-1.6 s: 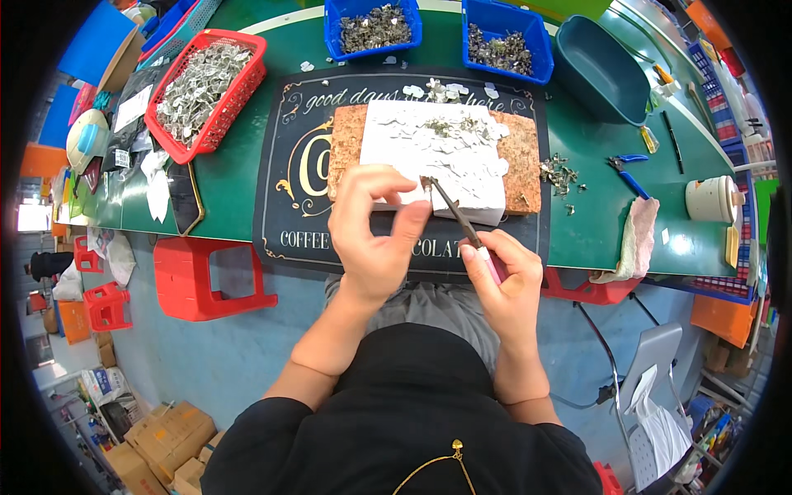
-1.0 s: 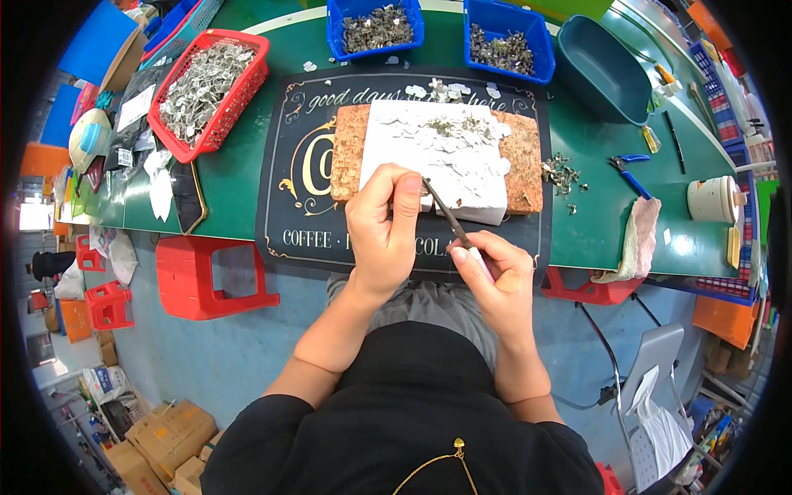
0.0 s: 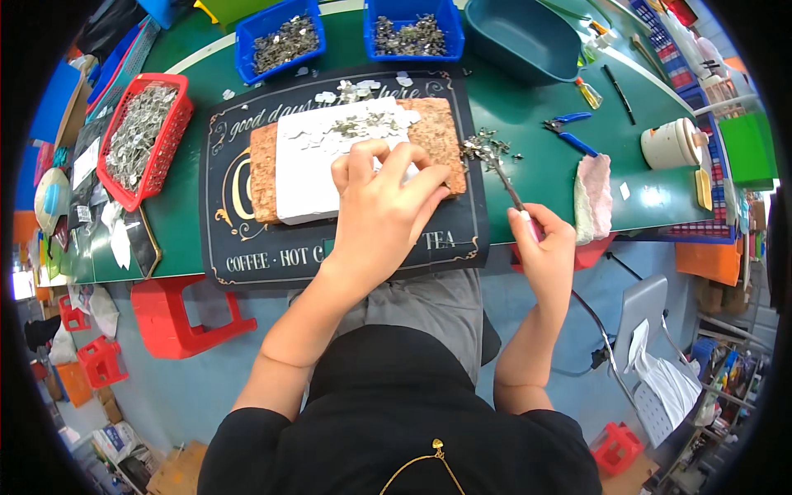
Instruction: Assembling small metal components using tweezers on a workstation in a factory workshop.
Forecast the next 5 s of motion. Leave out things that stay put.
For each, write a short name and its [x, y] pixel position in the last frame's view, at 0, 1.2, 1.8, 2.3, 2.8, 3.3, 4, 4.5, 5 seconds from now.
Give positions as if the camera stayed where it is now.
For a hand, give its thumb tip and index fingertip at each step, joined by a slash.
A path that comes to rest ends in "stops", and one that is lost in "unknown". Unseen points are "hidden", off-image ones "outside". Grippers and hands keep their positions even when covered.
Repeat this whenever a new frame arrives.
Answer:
pink-handled pliers: [523, 213] [510, 212] [460, 217] [447, 220] [425, 227] [407, 180] [355, 143] [389, 209] [395, 231]
small metal clip: hidden hidden hidden [332, 130] [326, 151] [315, 156] [285, 166] [289, 186] [319, 191]
left hand: [434, 193]/[439, 178] [330, 141]/[335, 122] [332, 138]/[327, 130] [328, 138]/[328, 128] [324, 152]/[318, 150] [308, 162]/[301, 158] [288, 177]/[274, 167] [282, 193]/[280, 171] [297, 200]/[306, 190]
right hand: [514, 210]/[517, 215] [497, 222]/[504, 209] [448, 232]/[454, 215] [436, 235]/[444, 216] [418, 241]/[423, 224] [369, 209]/[382, 185] [317, 163]/[334, 145] [393, 216]/[385, 194] [385, 242]/[385, 234]

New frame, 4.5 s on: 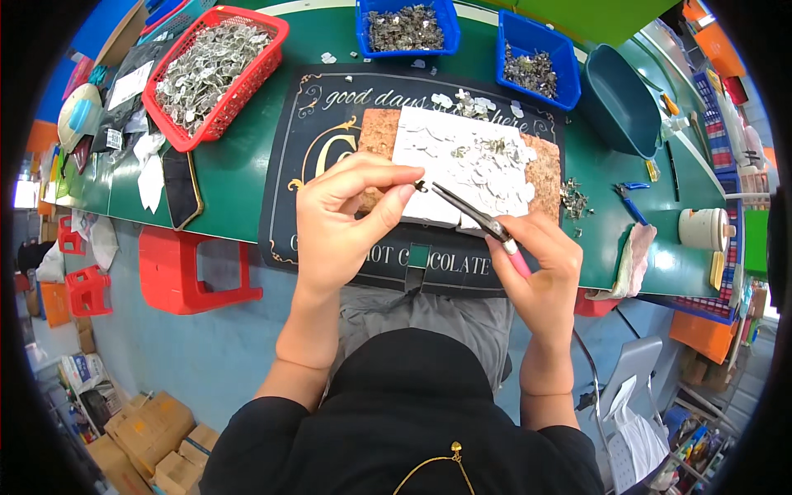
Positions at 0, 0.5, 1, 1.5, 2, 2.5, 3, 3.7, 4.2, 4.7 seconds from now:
pink-handled pliers: [500, 235] [492, 255] [482, 266] [480, 266] [478, 266] [477, 265] [475, 271] [476, 272] [471, 287] [578, 255]
small metal clip: [421, 186] [442, 199] [449, 204] [450, 202] [448, 200] [453, 203] [462, 217] [456, 217] [457, 230] [580, 206]
left hand: [409, 190]/[415, 167] [434, 205]/[441, 197] [448, 208]/[441, 216] [446, 207]/[444, 208] [442, 201]/[441, 211] [458, 200]/[468, 205] [461, 205]/[475, 216] [455, 211]/[449, 230] [452, 221]/[468, 238] [442, 165]/[440, 156]
right hand: [500, 242]/[503, 222] [481, 263]/[482, 255] [465, 282]/[465, 280] [462, 276]/[464, 277] [459, 281]/[460, 284] [461, 278]/[460, 283] [462, 284]/[458, 292] [461, 285]/[458, 292] [469, 301]/[466, 315] [557, 265]/[557, 267]

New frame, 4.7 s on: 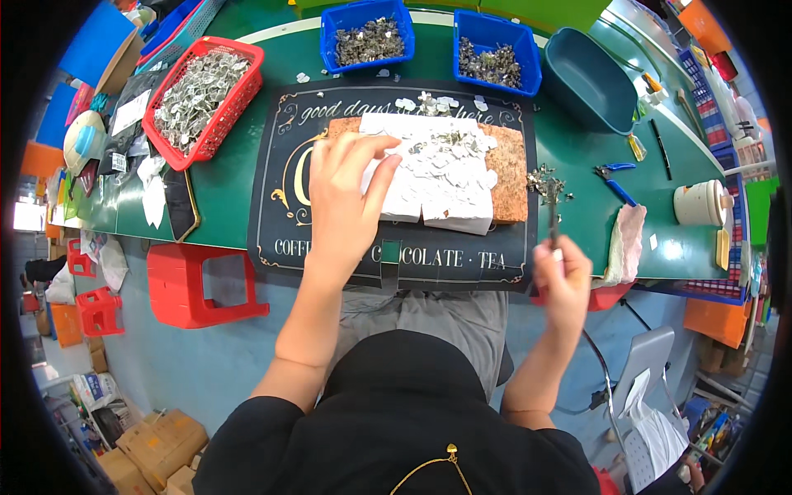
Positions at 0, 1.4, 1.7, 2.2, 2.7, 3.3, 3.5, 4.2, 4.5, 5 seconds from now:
pink-handled pliers: [554, 239] [461, 257] [462, 257] [460, 255] [444, 267] [572, 227] [549, 234] [458, 251] [448, 261] [541, 244]
small metal clip: hidden hidden hidden hidden hidden hidden [426, 163] [413, 186] [415, 209] hidden
left hand: [400, 162]/[398, 154] [413, 192]/[414, 196] [414, 192]/[412, 201] [416, 192]/[414, 201] [406, 192]/[427, 205] [419, 149]/[416, 141] [420, 176]/[414, 169] [398, 185]/[419, 188] [392, 191]/[427, 211] [425, 141]/[423, 137]
right hand: [533, 251]/[535, 254] [451, 272]/[450, 255] [450, 272]/[445, 265] [450, 270]/[446, 264] [454, 281]/[437, 300] [564, 237]/[570, 232] [531, 243]/[538, 230] [449, 261]/[446, 253] [441, 279]/[431, 279] [530, 249]/[520, 248]

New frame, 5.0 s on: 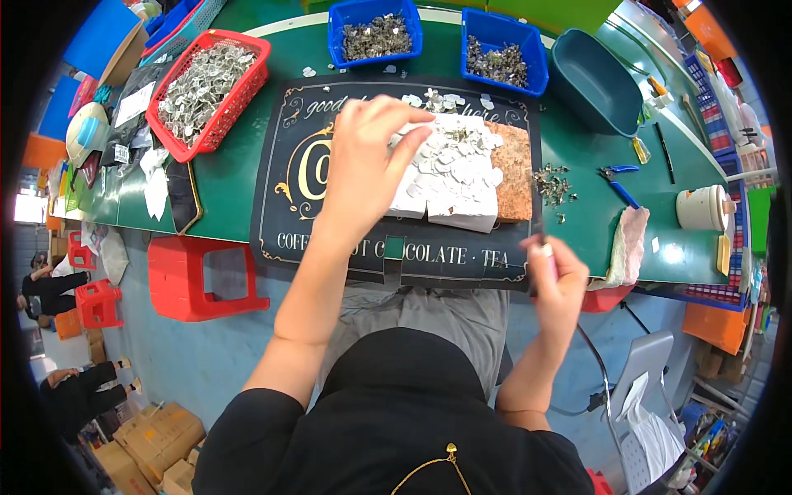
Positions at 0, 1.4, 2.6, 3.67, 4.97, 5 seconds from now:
pink-handled pliers: [544, 244] [470, 240] [439, 266] [471, 237] [423, 238] [426, 238]
small metal clip: hidden [427, 179] [417, 201] hidden hidden hidden
small metal clip: hidden hidden hidden [427, 170] [365, 193] [368, 189]
left hand: [430, 137]/[428, 133] [414, 171]/[418, 167] [402, 191]/[418, 203] [422, 186]/[415, 174] [366, 190]/[370, 196] [364, 188]/[368, 195]
right hand: [534, 248]/[524, 247] [462, 247]/[459, 239] [450, 277]/[437, 298] [464, 246]/[469, 232] [421, 258]/[416, 249] [420, 257]/[414, 248]

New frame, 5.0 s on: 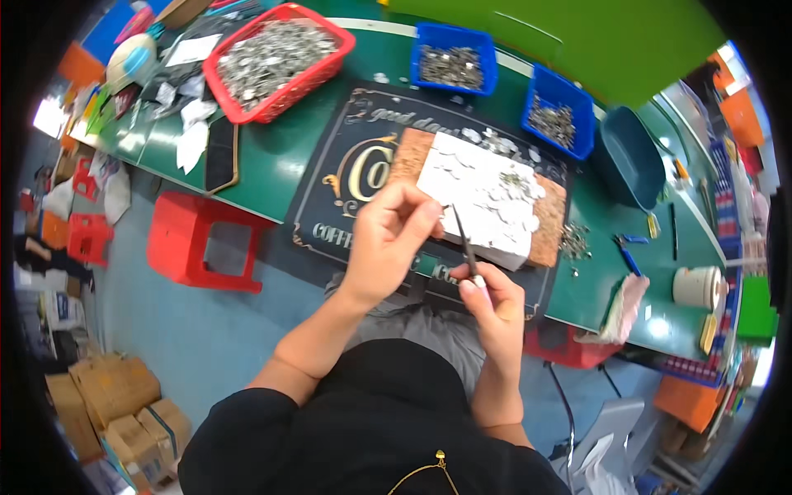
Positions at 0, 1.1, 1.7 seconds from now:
pink-handled pliers: [473, 266] [475, 288] [581, 286]
small metal clip: [443, 209] [461, 235] [580, 249]
left hand: [441, 207]/[439, 214] [456, 223]/[475, 234] [511, 186]/[514, 176]
right hand: [463, 282]/[458, 273] [477, 302]/[458, 313] [576, 295]/[575, 293]

